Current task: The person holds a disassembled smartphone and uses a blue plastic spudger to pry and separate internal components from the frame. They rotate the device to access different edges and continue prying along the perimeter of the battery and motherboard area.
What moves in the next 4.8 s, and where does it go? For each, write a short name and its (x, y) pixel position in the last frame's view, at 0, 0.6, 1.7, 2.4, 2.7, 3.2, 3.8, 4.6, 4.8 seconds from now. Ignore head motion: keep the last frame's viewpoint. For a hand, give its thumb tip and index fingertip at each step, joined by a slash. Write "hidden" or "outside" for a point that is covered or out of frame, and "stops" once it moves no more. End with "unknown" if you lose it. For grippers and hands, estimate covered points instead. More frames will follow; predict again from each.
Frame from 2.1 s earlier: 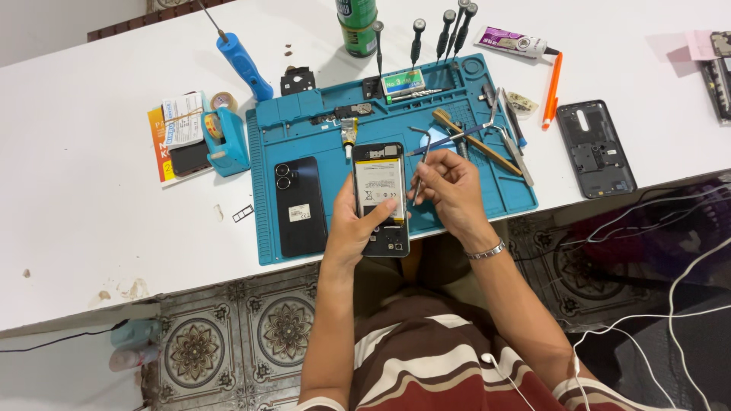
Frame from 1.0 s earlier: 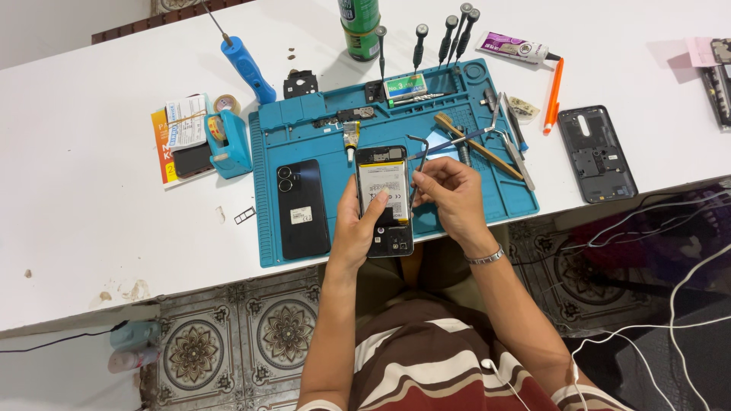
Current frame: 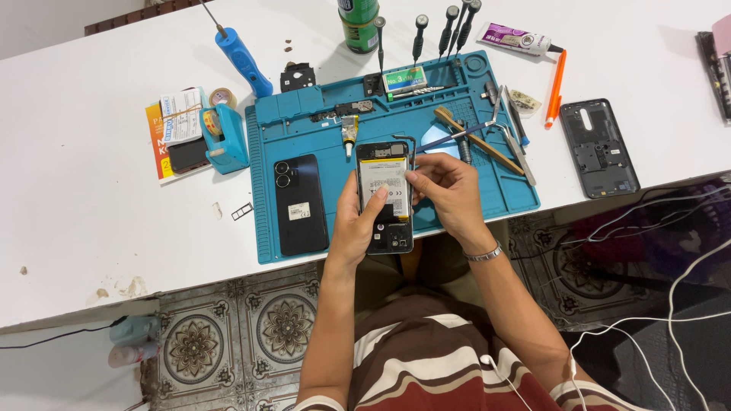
right hand: (411, 175)/(410, 163) (409, 178)/(408, 165) (410, 180)/(415, 149) (411, 178)/(418, 150) (407, 185)/(416, 151) (407, 183)/(411, 172) (409, 180)/(409, 163) stops

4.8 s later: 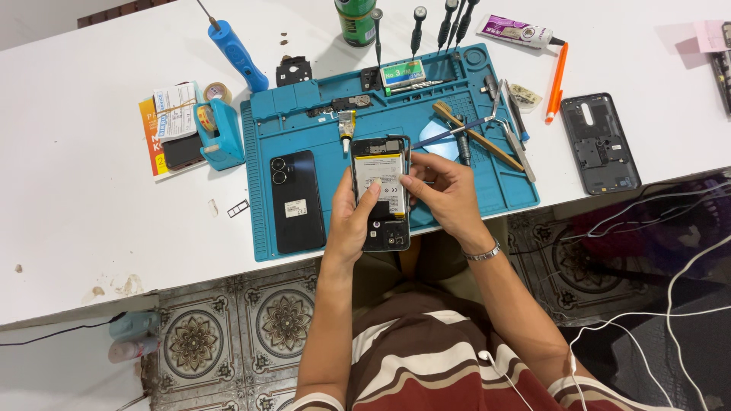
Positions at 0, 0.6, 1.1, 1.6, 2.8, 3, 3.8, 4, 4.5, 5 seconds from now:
disassembled smartphone with exposed battery: (380, 194) (379, 194) (381, 194) (386, 210) (379, 210) (369, 201) (381, 199) stops
left hand: (378, 185)/(381, 164) (377, 185)/(379, 165) (387, 188)/(383, 169) (392, 195)/(387, 173) (367, 181)/(349, 161) (350, 175)/(329, 162) (342, 172)/(339, 152) (336, 173)/(330, 152) (326, 173)/(333, 156) (330, 170)/(339, 148)
right hand: (405, 180)/(403, 156) (402, 182)/(398, 161) (403, 181)/(402, 167) (402, 189)/(406, 183) (393, 197)/(384, 168) (393, 210)/(379, 170) (402, 192)/(396, 174) (402, 193)/(395, 174) (398, 198)/(389, 177) (402, 192)/(394, 172)

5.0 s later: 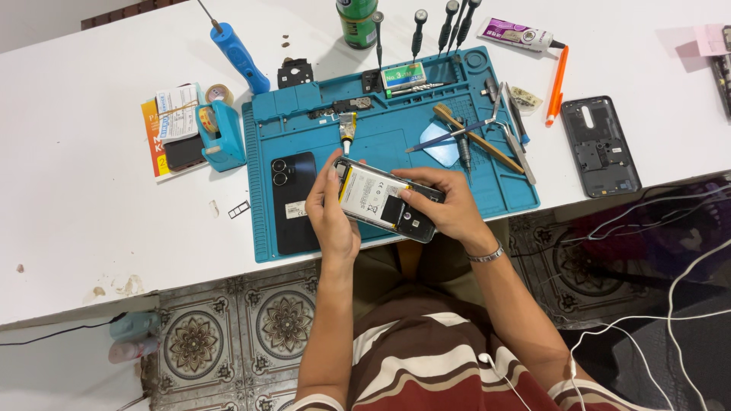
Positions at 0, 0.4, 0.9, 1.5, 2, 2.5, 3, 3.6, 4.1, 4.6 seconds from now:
disassembled smartphone with exposed battery: (383, 200) (382, 198) (382, 198) (384, 202) (384, 204) (386, 205) (409, 203) (402, 206) (408, 196) (410, 196)
left hand: (331, 171)/(340, 150) (332, 172)/(336, 152) (331, 173)/(335, 153) (335, 173)/(340, 154) (334, 175)/(340, 157) (338, 175)/(346, 160) (367, 180)/(383, 183) (370, 188)/(380, 198) (355, 176)/(378, 181) (351, 178)/(373, 183)
right hand: (402, 194)/(395, 174) (402, 193)/(404, 175) (403, 192)/(405, 179) (403, 192)/(398, 181) (401, 195)/(393, 176) (407, 194)/(397, 177) (427, 191)/(411, 178) (408, 190)/(413, 194) (418, 172)/(425, 186) (428, 161)/(422, 176)

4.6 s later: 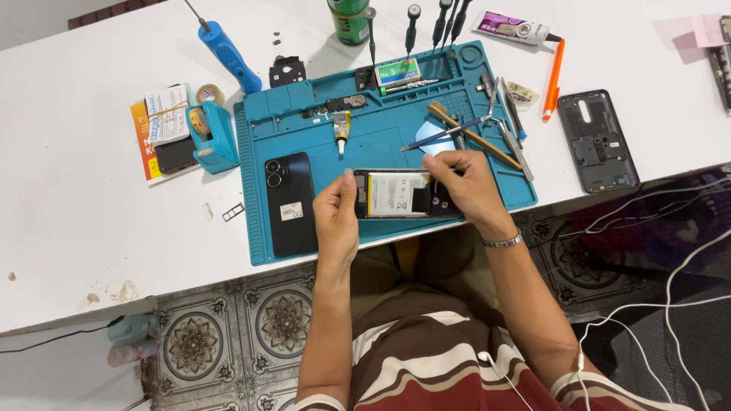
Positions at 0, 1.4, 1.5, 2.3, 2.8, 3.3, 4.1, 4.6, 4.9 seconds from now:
disassembled smartphone with exposed battery: (407, 194) (391, 179) (391, 176) (389, 196) (347, 172) (354, 175) stops
wooden toothbrush: (475, 137) (475, 137) (475, 137) (475, 137) (475, 137) (470, 140) (471, 109) (510, 88) (417, 179)
left hand: (346, 177)/(370, 182) (363, 190)/(375, 185) (362, 189)/(375, 185) (360, 172)/(382, 174) (309, 164)/(339, 147) (324, 165)/(354, 145) (325, 166)/(356, 141) (319, 170)/(354, 140) (318, 167)/(358, 139)
right hand: (425, 159)/(419, 174) (407, 195)/(400, 190) (408, 191)/(403, 191) (402, 171)/(394, 184) (476, 149)/(482, 140) (481, 121)/(491, 115) (485, 120)/(490, 121) (517, 105)/(524, 97) (427, 185)/(425, 175)

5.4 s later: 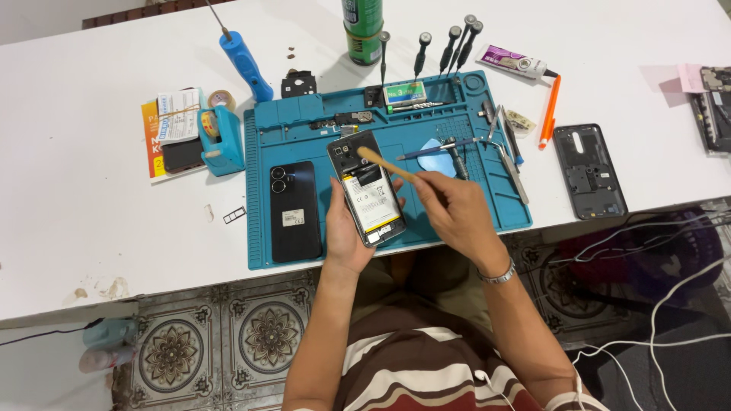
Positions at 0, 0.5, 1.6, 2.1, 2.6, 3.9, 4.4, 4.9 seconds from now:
disassembled smartphone with exposed battery: (367, 188) (367, 189) (345, 204) (355, 204) (348, 208) (346, 208) (353, 210) (333, 209)
blue spudger: (435, 150) (435, 150) (435, 150) (440, 162) (432, 166) (354, 190) (413, 242) (355, 216)
wooden toothbrush: (403, 174) (396, 175) (478, 145) (483, 152) stops
left hand: (332, 177)/(375, 162) (332, 178)/(374, 160) (311, 190)/(353, 180) (340, 185)/(360, 170) (297, 191)/(342, 167) (296, 196)/(347, 169) (295, 193)/(348, 173) (285, 194)/(339, 176)
right hand: (418, 182)/(414, 176) (406, 182)/(398, 180) (468, 157)/(483, 131) (440, 164)/(436, 153) (432, 163)/(417, 164) (337, 190)/(328, 188) (401, 244)/(390, 242) (343, 219)/(333, 215)

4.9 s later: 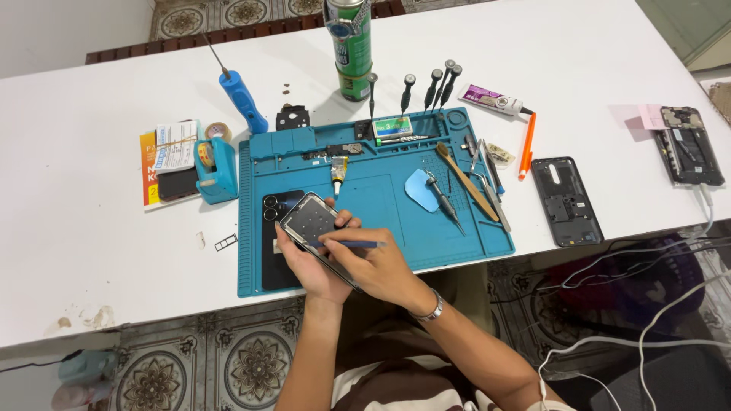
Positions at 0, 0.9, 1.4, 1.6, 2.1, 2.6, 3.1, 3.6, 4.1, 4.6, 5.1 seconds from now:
disassembled smartphone with exposed battery: (323, 236) (316, 243) (334, 243) (337, 239) (340, 245) (328, 247) (328, 246) (323, 241) (325, 240) (326, 239) (320, 236)
blue spudger: (345, 243) (410, 271) (406, 277) (405, 274) (414, 280) (406, 282) (408, 284) (381, 254) (397, 275) (395, 264) (381, 248)
left hand: (277, 222)/(330, 204) (295, 232)/(296, 211) (364, 240)/(328, 210) (373, 232)/(338, 208) (370, 251)/(343, 220) (355, 262)/(332, 215) (356, 261)/(334, 217) (341, 239)/(329, 216) (343, 238)/(331, 215) (348, 237)/(332, 215) (344, 238)/(326, 213)
right hand: (333, 247)/(323, 242) (392, 276)/(386, 269) (389, 273)/(384, 258) (390, 270)/(386, 256) (398, 270)/(406, 276) (394, 274)/(402, 283) (395, 275)/(404, 286) (372, 248)/(384, 259) (386, 270)/(398, 283) (383, 261)/(396, 273) (370, 242)/(382, 254)

